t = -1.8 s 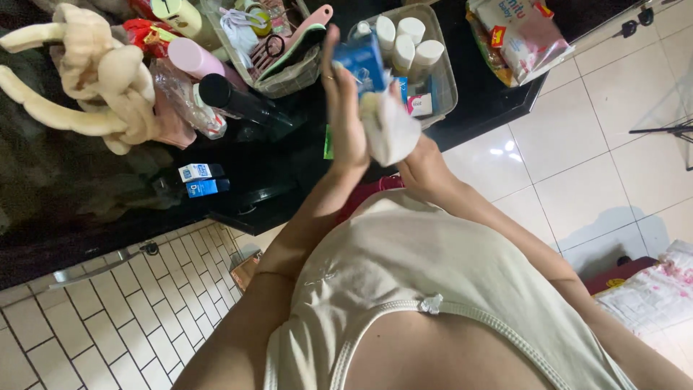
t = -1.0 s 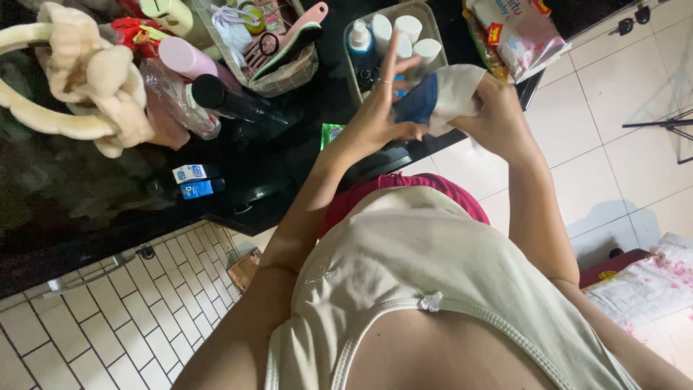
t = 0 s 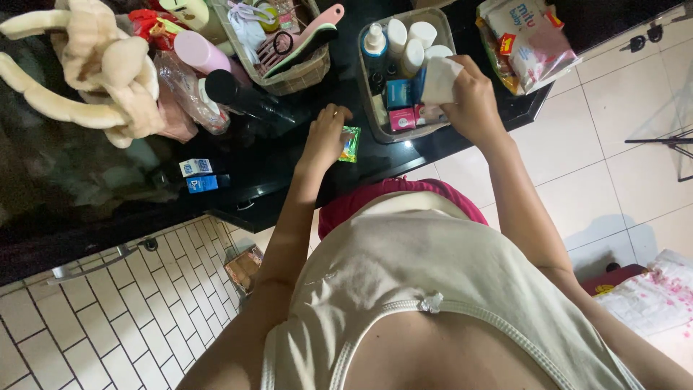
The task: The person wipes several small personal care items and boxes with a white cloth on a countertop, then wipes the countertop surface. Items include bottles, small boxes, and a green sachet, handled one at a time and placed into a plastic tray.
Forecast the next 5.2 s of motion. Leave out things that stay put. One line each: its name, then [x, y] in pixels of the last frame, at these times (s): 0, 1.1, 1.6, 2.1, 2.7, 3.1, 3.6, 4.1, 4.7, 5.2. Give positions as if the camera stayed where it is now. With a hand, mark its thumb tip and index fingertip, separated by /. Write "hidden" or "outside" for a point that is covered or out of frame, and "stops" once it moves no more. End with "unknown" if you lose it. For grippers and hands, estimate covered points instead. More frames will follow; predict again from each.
white cloth wipe: [440, 80] [486, 83] [515, 65] [460, 82] [416, 106] [398, 109] [401, 64] [385, 49] [364, 1] outside
small blue box: [419, 82] [372, 127] stops
green sachet: [349, 144] [398, 96] [352, 139] stops
plastic tray with white bottles and small boxes: [408, 76] [408, 76] [408, 76] [410, 81] [365, 112] [347, 119] [341, 113] stops
left hand: [349, 136]/[348, 116] [404, 106]/[388, 76] [384, 83]/[356, 62] [372, 108]/[357, 76] [333, 145]/[315, 115] [318, 155]/[299, 126] [290, 103]/[257, 80] [308, 44]/[290, 8] [299, 16]/outside [298, 11]/outside
right hand: [439, 96]/[438, 66] [485, 95]/[479, 69] [505, 79]/[513, 62] [453, 93]/[459, 81] [415, 120]/[416, 106] [401, 125]/[398, 110] [403, 83]/[401, 61] [369, 86]/[372, 65] [356, 41]/[358, 16] [357, 28]/[365, 10]

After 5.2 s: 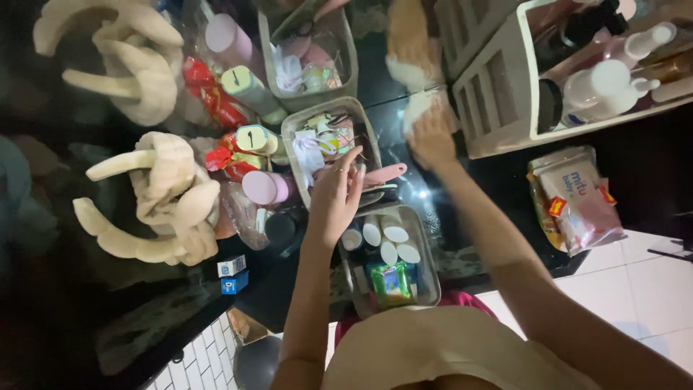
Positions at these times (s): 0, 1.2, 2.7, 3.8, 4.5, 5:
white cloth wipe: [427, 112] [423, 112] [413, 113] [410, 140] [431, 204] [466, 199]
left hand: [364, 172]/[358, 147] [366, 151]/[363, 134] [362, 157]/[359, 138] [367, 167]/[365, 148] [409, 226]/[414, 209] [431, 267]/[437, 252]
right hand: [407, 135]/[418, 119] [407, 135]/[408, 107] [399, 132]/[406, 102] [416, 164]/[412, 140] [429, 233]/[420, 203] [464, 225]/[459, 200]

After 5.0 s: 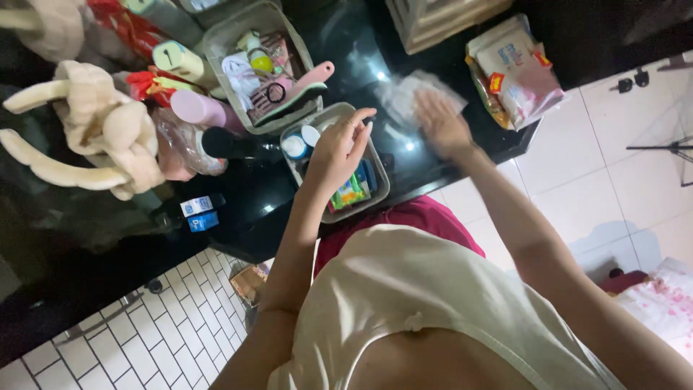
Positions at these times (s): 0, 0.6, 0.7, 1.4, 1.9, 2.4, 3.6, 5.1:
white cloth wipe: [420, 97] [459, 91] [444, 98] [409, 125] [419, 116] [390, 161] [433, 70] hidden
plastic tray with white bottles and small boxes: [339, 164] [339, 164] [339, 164] [339, 164] [339, 164] [340, 143] [389, 68] outside
left hand: [371, 130]/[373, 111] [374, 148]/[376, 130] [377, 151]/[379, 133] [373, 163]/[375, 147] [298, 172]/[289, 154] [327, 171]/[311, 148] [380, 110]/[361, 84] [307, 87]/[341, 60]
right hand: [423, 125]/[414, 102] [450, 120]/[455, 96] [430, 129]/[435, 105] [404, 162]/[402, 136] [433, 132]/[433, 114] [388, 152]/[385, 146] [437, 76]/[430, 77] [407, 34]/[393, 32]

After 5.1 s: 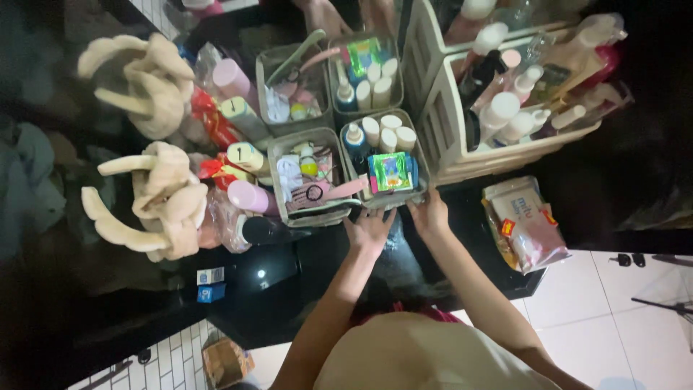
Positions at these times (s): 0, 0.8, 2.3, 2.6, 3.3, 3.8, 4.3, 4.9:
white cloth wipe: hidden [459, 229] [442, 276] [500, 243] [518, 251] [519, 291] [482, 323] [497, 306]
plastic tray with white bottles and small boxes: [384, 158] [387, 191] stops
round black jar: hidden hidden hidden hidden [460, 194] [471, 240] [482, 291] hidden
left hand: [337, 210]/[371, 191] [409, 236]/[415, 227] [422, 253]/[423, 246] [454, 200]/[445, 196] [477, 199]/[469, 177] [480, 303]/[504, 262] [456, 291]/[500, 262] [449, 299]/[478, 278]
right hand: [431, 183]/[419, 177] [477, 246]/[478, 226] [497, 279]/[465, 252] [553, 258]/[532, 237] [563, 271]/[545, 245] [481, 324]/[493, 270] [443, 356]/[460, 309] [454, 350]/[464, 292]

